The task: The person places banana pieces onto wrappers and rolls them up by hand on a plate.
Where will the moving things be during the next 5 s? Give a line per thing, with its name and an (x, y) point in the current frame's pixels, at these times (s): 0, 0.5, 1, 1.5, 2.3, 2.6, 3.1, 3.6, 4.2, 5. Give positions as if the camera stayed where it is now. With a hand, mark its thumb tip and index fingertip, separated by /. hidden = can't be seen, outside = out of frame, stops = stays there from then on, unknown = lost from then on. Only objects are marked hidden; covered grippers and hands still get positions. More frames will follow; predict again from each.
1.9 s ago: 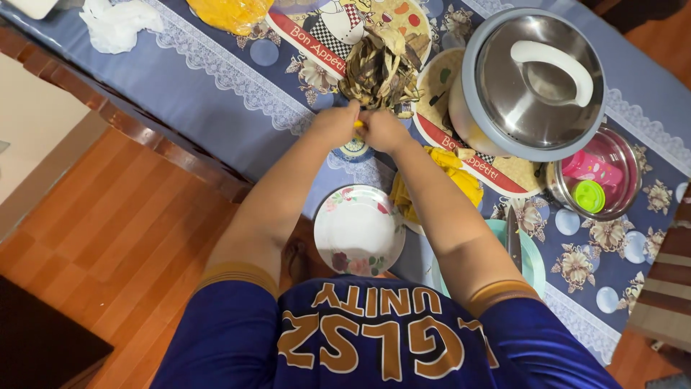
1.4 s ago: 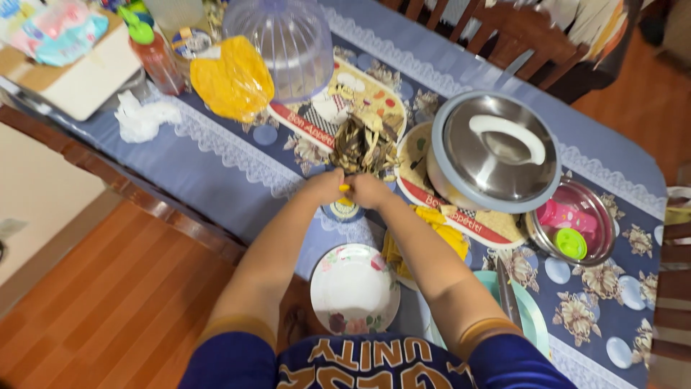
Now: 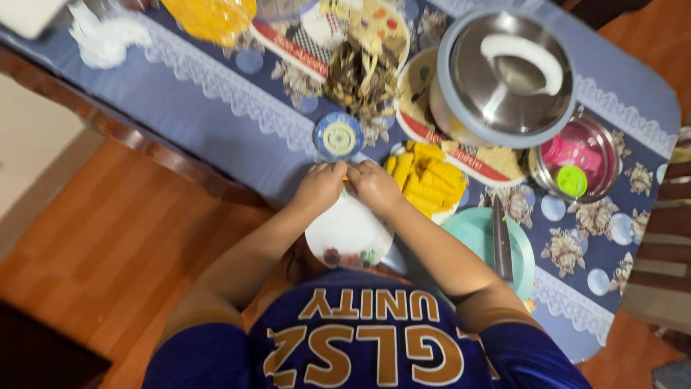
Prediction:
yellow wrapped banana roll: (347, 176) (344, 196) (341, 195) (346, 196) (345, 205) (344, 198) (345, 201) (344, 200) (351, 197) (377, 192)
left hand: (341, 177)/(341, 172) (331, 226)/(337, 210) (333, 220)/(337, 204) (340, 201)/(338, 196) (336, 208)/(338, 201) (338, 199)/(339, 193) (339, 200)/(340, 195) (338, 204)/(338, 194) (337, 205)/(344, 190) (382, 200)/(373, 180)
right hand: (349, 188)/(349, 176) (353, 216)/(343, 197) (342, 210)/(341, 189) (350, 204)/(347, 193) (348, 210)/(346, 197) (347, 203)/(347, 192) (348, 206)/(348, 197) (348, 206)/(344, 193) (353, 217)/(355, 191) (390, 196)/(392, 179)

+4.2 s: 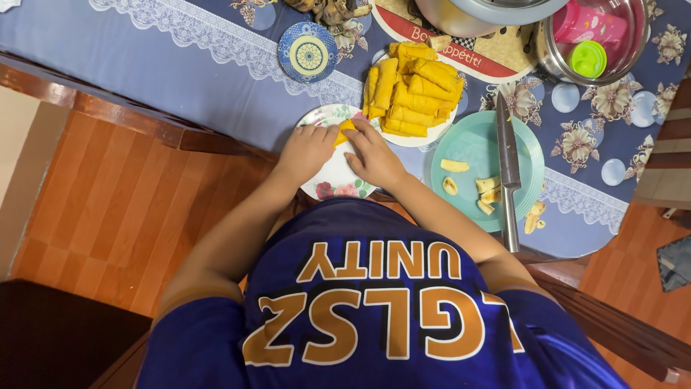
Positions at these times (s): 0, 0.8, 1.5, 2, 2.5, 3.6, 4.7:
yellow wrapped banana roll: (343, 132) (386, 121) (437, 46) (429, 46) (427, 41) (438, 43) (476, 54)
large kitchen knife: (509, 171) (509, 171) (509, 171) (509, 171) (509, 171) (509, 171) (493, 155)
left hand: (329, 145)/(333, 126) (377, 135)/(365, 111) (420, 66)/(410, 49) (409, 63)/(406, 47) (406, 65)/(406, 39) (419, 71)/(414, 47) (466, 189)/(483, 188)
right hand: (347, 157)/(345, 128) (386, 129)/(387, 106) (422, 87)/(429, 61) (423, 89)/(425, 68) (421, 92)/(422, 77) (417, 99)/(415, 95) (492, 193)/(511, 173)

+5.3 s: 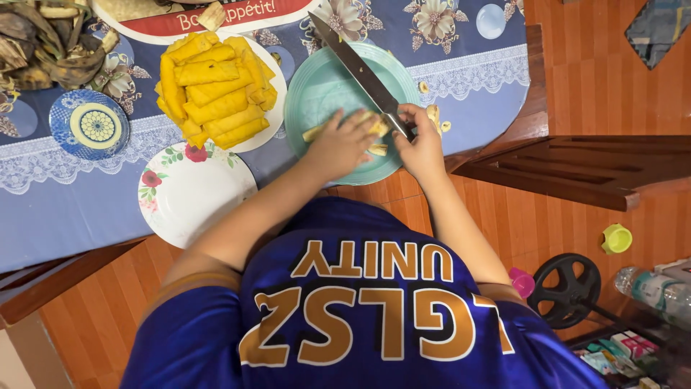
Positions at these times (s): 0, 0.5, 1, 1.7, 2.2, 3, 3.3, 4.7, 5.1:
large kitchen knife: (376, 92) (366, 95) (341, 90) outside stops
clear plastic bag: outside outside outside outside outside outside outside (48, 94) outside
left hand: (368, 157)/(377, 130) (313, 132)/(323, 121) (287, 156)/(285, 137) outside outside outside outside (36, 114)/outside outside
right hand: (396, 133)/(401, 106) (390, 134)/(394, 107) (358, 125)/(354, 94) outside outside outside outside (112, 98)/(99, 88) outside

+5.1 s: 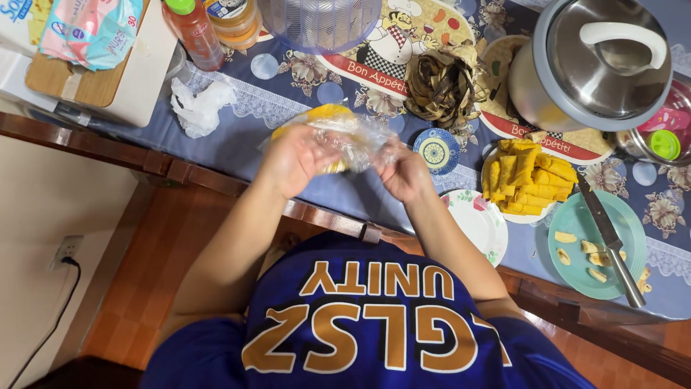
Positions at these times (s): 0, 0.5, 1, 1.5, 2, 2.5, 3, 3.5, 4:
stack of round yellow wrappers: (322, 132) (345, 145) (344, 147) (349, 155) (344, 135) (357, 137) (400, 94) (352, 118) (349, 144)
clear plastic bag: (343, 143) (352, 149) (351, 153) (356, 157) (368, 157) (338, 154) (305, 139) stops
left hand: (316, 133)/(326, 129) (304, 128)/(299, 119) (320, 128)/(328, 126) (329, 125)/(331, 134) (359, 148)/(346, 131) (323, 99)/(314, 116) (299, 127)/(290, 115) (334, 140)/(343, 115) (338, 150)/(344, 130)
right hand: (389, 147)/(383, 134) (405, 147)/(398, 151) (393, 170)/(391, 153) (394, 190)/(382, 193) (341, 174)/(342, 152) (388, 157)/(387, 145) (445, 129)/(448, 107) (359, 175)/(373, 148) (366, 188)/(366, 168)

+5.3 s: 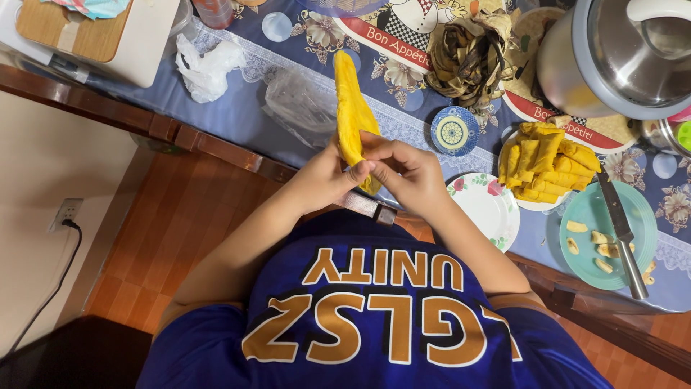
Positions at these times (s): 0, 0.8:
stack of round yellow wrappers: (353, 119) (365, 131)
left hand: (365, 166)/(369, 131) (363, 161)/(375, 146)
right hand: (369, 168)/(368, 159) (371, 154)/(377, 140)

